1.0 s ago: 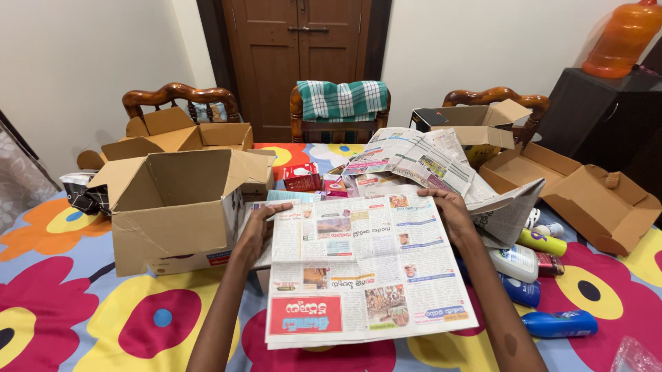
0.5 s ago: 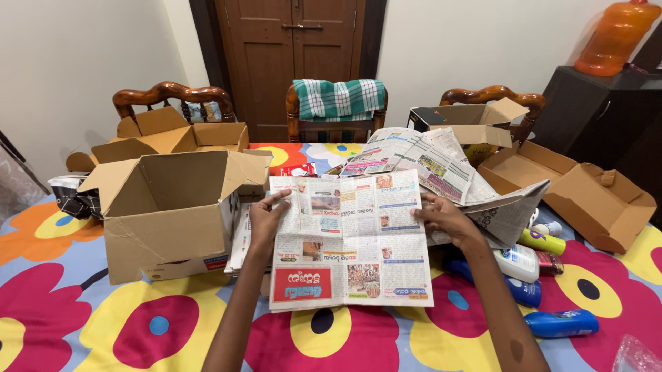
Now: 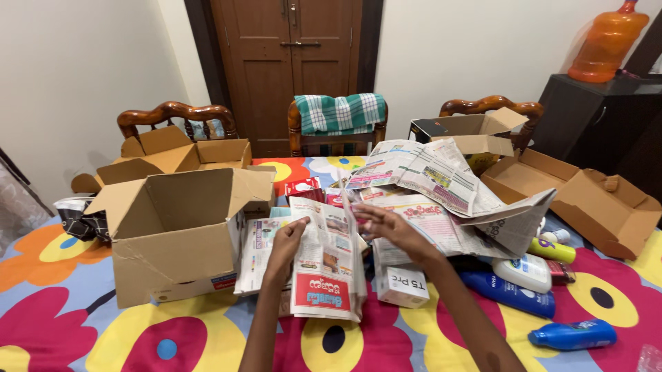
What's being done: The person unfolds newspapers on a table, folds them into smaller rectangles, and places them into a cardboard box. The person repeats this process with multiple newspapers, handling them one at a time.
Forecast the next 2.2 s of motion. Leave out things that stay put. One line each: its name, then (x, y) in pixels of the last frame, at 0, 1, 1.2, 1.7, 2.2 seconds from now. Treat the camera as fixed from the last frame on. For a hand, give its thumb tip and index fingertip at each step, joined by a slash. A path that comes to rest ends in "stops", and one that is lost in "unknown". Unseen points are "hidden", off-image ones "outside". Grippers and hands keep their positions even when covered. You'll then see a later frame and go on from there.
newspaper with red and blue masthead: (327, 258) (326, 248) (336, 220) (303, 243) (284, 241)
left hand: (305, 220)/(310, 217) (314, 226)/(294, 193) (296, 217)/(286, 196) (261, 209)/(261, 204) (305, 247)/(287, 224)
right hand: (366, 227)/(358, 208) (353, 235)/(351, 222) (369, 210)/(368, 206) (328, 253)/(332, 247) (302, 267)/(310, 243)

